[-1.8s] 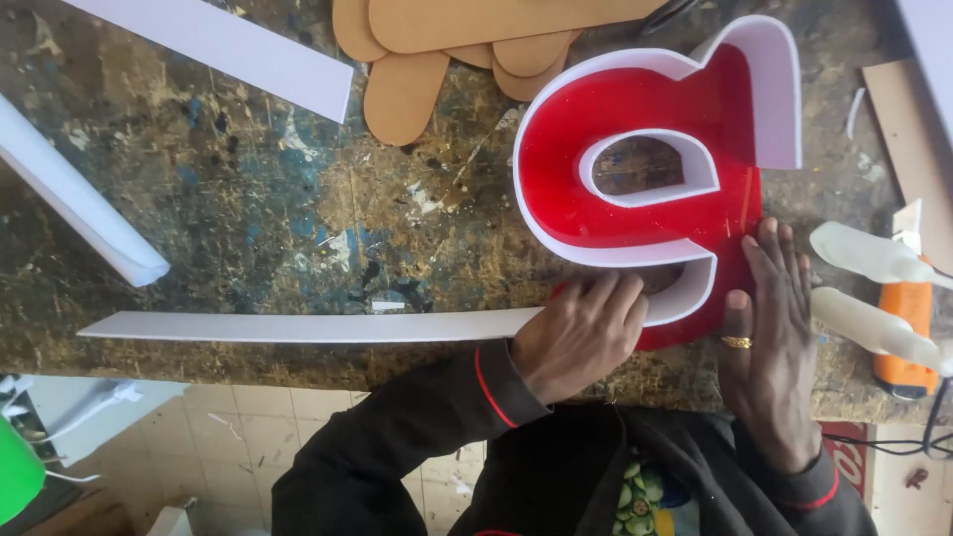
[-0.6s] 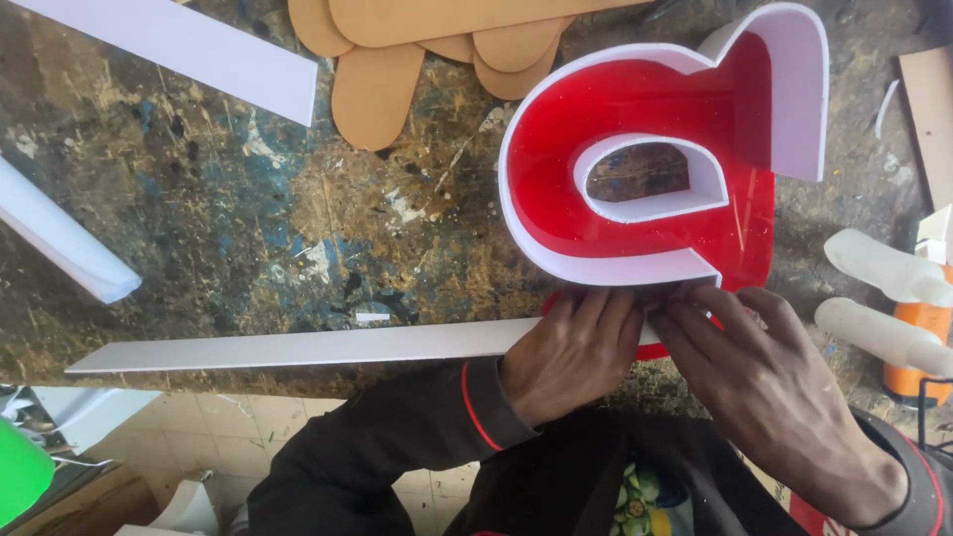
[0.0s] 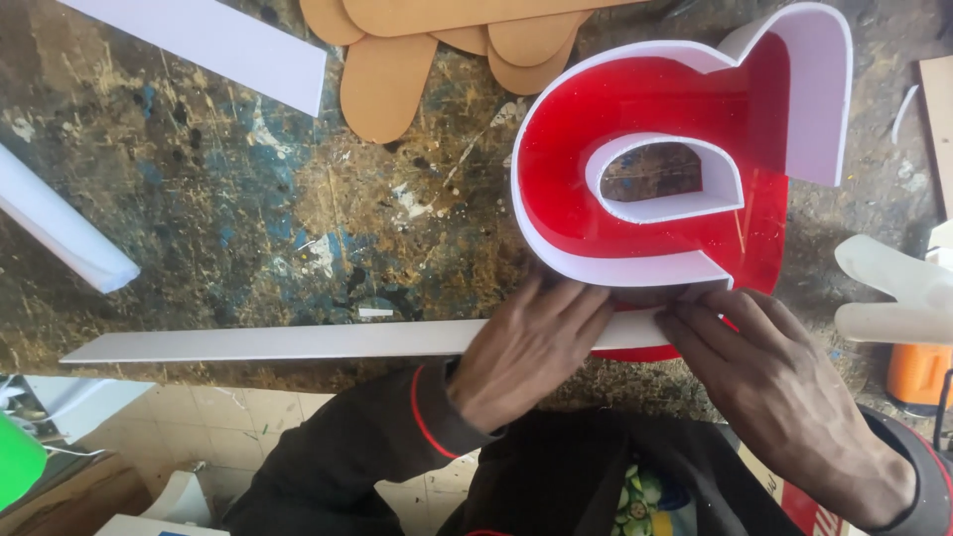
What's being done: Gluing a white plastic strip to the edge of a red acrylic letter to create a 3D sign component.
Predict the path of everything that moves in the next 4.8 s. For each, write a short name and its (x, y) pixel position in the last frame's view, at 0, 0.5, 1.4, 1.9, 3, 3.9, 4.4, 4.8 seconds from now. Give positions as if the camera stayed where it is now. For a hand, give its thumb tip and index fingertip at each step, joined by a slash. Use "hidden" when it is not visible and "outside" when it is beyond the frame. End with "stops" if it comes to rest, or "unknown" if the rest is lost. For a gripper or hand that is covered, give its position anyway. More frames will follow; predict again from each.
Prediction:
long flexible white plastic strip: (410, 338) (409, 306) (409, 273) (409, 271) (406, 282) (418, 271) (412, 278) (397, 284)
left hand: (574, 312)/(609, 282) (583, 311)/(589, 302) (598, 297)/(602, 286) (597, 292)/(595, 291) (598, 298)/(589, 293) (600, 288)/(598, 285) (598, 297)/(606, 285) (586, 300)/(599, 299)
right hand: (704, 348)/(666, 312) (695, 349)/(662, 315) (702, 339)/(661, 311) (683, 326)/(664, 314) (680, 325)/(666, 321) (724, 360)/(755, 361) (726, 339)/(738, 341) (856, 310)/outside

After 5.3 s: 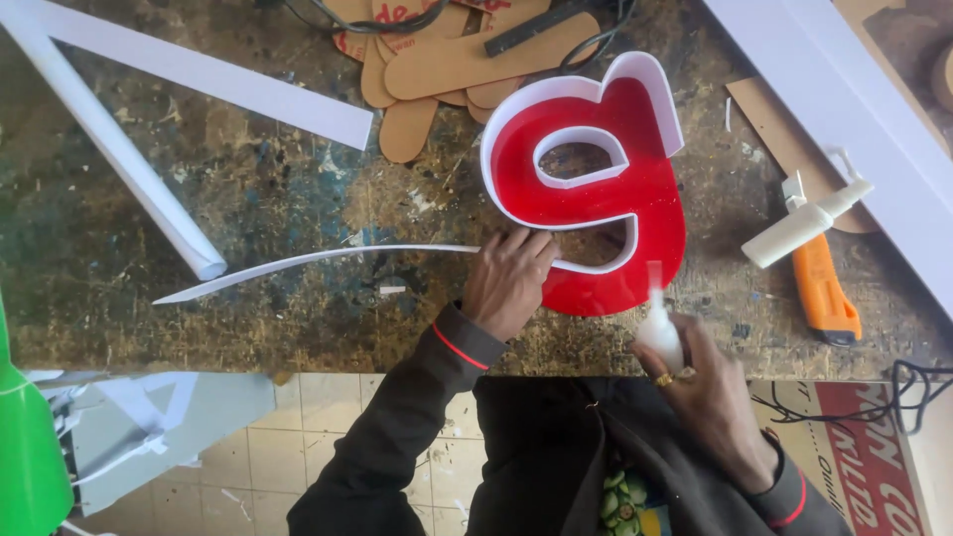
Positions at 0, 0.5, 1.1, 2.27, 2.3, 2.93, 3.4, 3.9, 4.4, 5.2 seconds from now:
red acrylic letter g: (593, 197) (593, 197) (593, 197) (593, 197) (593, 197) (593, 197) (596, 191) (575, 178) (582, 185) (583, 194)
long flexible white plastic strip: (399, 247) (399, 248) (406, 247) (409, 250) (409, 249) (405, 250) (404, 248) (410, 261) (409, 265) (410, 271)
white glue squeeze bottle: (660, 337) (645, 335) (627, 334) (687, 336) (696, 339) (732, 144) (720, 142) stops
left hand: (538, 258)/(549, 257) (541, 259)/(548, 256) (540, 259)/(554, 259) (543, 261)/(552, 253) (543, 261)/(552, 254) (542, 262)/(555, 243) (548, 258)/(551, 253) (549, 244)/(556, 232) (545, 233)/(551, 237) (542, 237)/(550, 243)
right hand: (639, 357)/(664, 326) (627, 341)/(663, 321) (605, 337)/(632, 316) (673, 337)/(701, 322) (681, 339)/(708, 324) (713, 160)/(769, 118) (639, 247)/(683, 209) (639, 193)/(673, 168) (639, 262)/(598, 251) (644, 278)/(589, 247)

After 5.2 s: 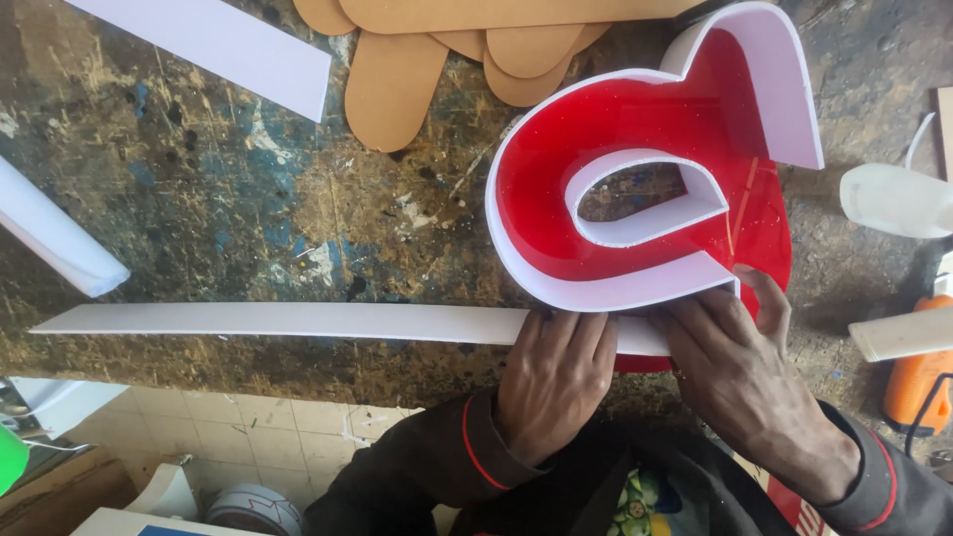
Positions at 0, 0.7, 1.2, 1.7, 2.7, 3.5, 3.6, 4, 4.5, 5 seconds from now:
long flexible white plastic strip: (399, 322) (399, 322) (398, 317) (404, 316) (411, 302) (409, 299) (408, 300) (405, 300) stops
left hand: (599, 314)/(606, 316) (598, 316)/(601, 321) (589, 302)/(598, 284) (568, 320)/(574, 334) (593, 324)/(595, 312) (603, 319)/(601, 309) (606, 316)/(604, 306) (604, 315)/(610, 289) (599, 313)/(604, 302) (586, 306)/(606, 292)
right hand: (714, 353)/(650, 307) (700, 357)/(646, 310) (703, 354)/(649, 308) (702, 350)/(653, 309) (700, 344)/(665, 323) (699, 341)/(663, 319) (697, 345)/(669, 334) (695, 344)/(671, 339) (666, 354)/(653, 326) (887, 246)/outside

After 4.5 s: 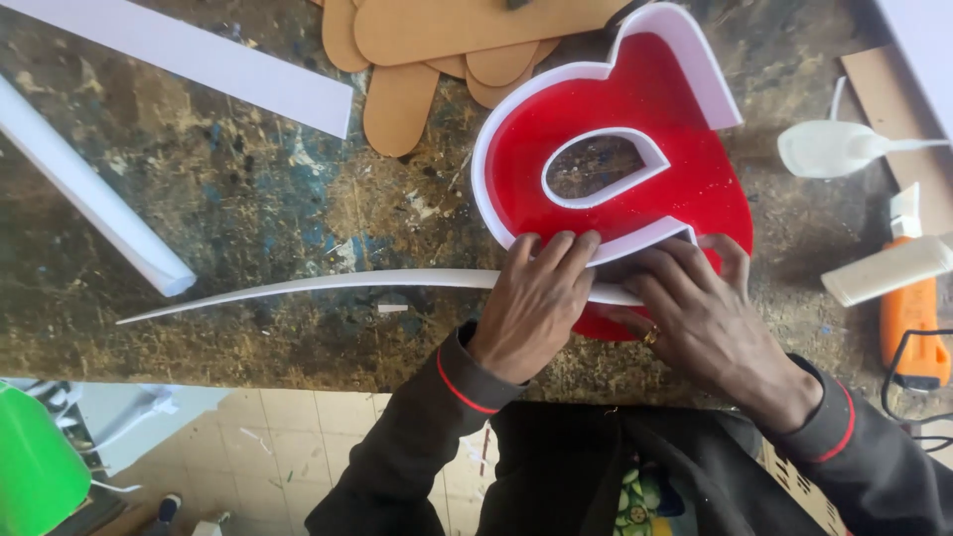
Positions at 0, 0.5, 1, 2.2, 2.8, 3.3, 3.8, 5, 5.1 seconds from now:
white glue squeeze bottle: (829, 149) (829, 149) (753, 376) (662, 370) (675, 374) (692, 370) (841, 360) (801, 145) (801, 145)
white spray bottle with long nozzle: (889, 270) (889, 270) (889, 270) (889, 270) (889, 270) (889, 270) (889, 270) (742, 340) (696, 374)
left hand: (579, 277)/(584, 267) (572, 278)/(588, 263) (564, 275)/(578, 277) (551, 278)/(582, 277) stops
right hand: (649, 314)/(629, 283) (814, 183)/outside (718, 402)/(755, 371) (639, 380)/(668, 357) (656, 386)/(686, 366) (670, 382)/(704, 363) (822, 367)/(890, 353) (715, 361)/(727, 348) (696, 407)/(686, 401)

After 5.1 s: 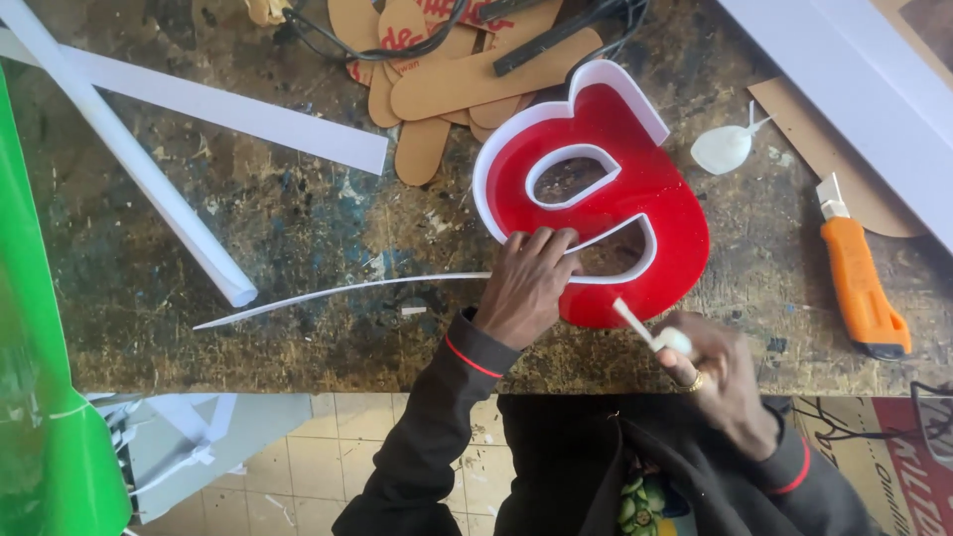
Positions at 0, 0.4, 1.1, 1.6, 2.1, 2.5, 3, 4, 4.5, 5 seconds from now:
white spray bottle with long nozzle: (673, 345) (660, 354) (817, 209) (804, 177) (792, 182) stops
left hand: (549, 274)/(568, 271) (548, 276)/(569, 273) (553, 275)/(571, 268) (560, 270)/(569, 264) (562, 269)/(568, 263) (568, 265)/(575, 253) (569, 263)/(569, 263) (554, 287)/(588, 254) (563, 270)/(572, 264) (571, 276)/(572, 267)
right hand: (662, 354)/(664, 366) (646, 337)/(658, 362) (782, 200)/(786, 206) (761, 187)/(813, 145) (625, 294)/(629, 270) (627, 288)/(609, 270) (633, 283)/(613, 274) (619, 286)/(583, 268) (607, 288)/(602, 299) (594, 279)/(587, 276)

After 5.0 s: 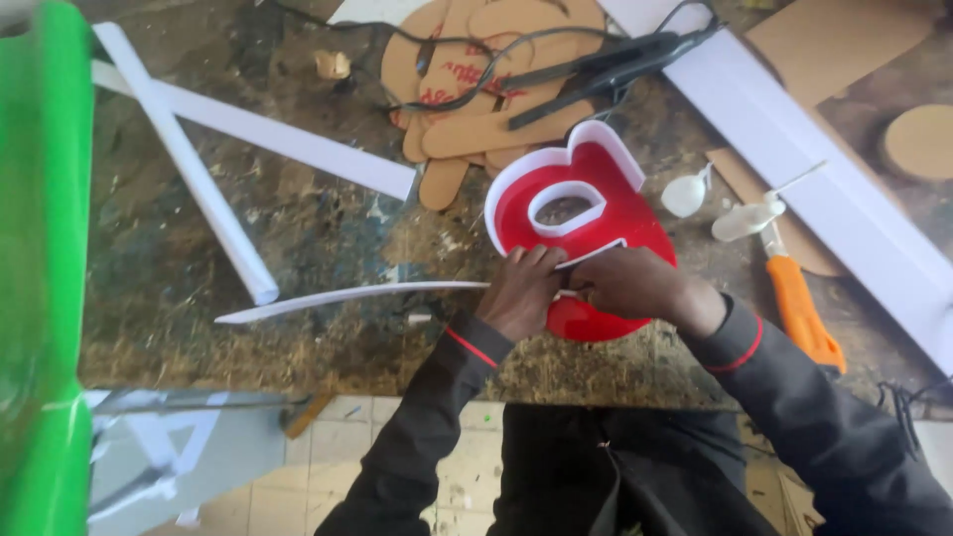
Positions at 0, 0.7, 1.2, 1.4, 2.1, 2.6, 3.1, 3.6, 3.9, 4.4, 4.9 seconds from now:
long flexible white plastic strip: (429, 286) (432, 283) (441, 286) (441, 288) (436, 309) (438, 278) (443, 279) (444, 283) (446, 290) (450, 303) (452, 311)
left hand: (560, 295)/(562, 287) (538, 294)/(519, 277) (527, 297)/(515, 288) (527, 302)/(517, 290) (525, 311)/(517, 298) (506, 283)/(507, 269) (503, 284)/(506, 260) (506, 282)/(511, 269) (505, 296)/(516, 271) (510, 298)/(520, 273) (519, 296)/(519, 280)
right hand: (580, 294)/(574, 295) (583, 296)/(588, 302) (600, 300)/(587, 298) (573, 300)/(587, 296) (570, 301)/(584, 300) (556, 290)/(580, 298) (565, 279)/(571, 284) (577, 270)/(561, 270) (579, 274)/(564, 269) stops

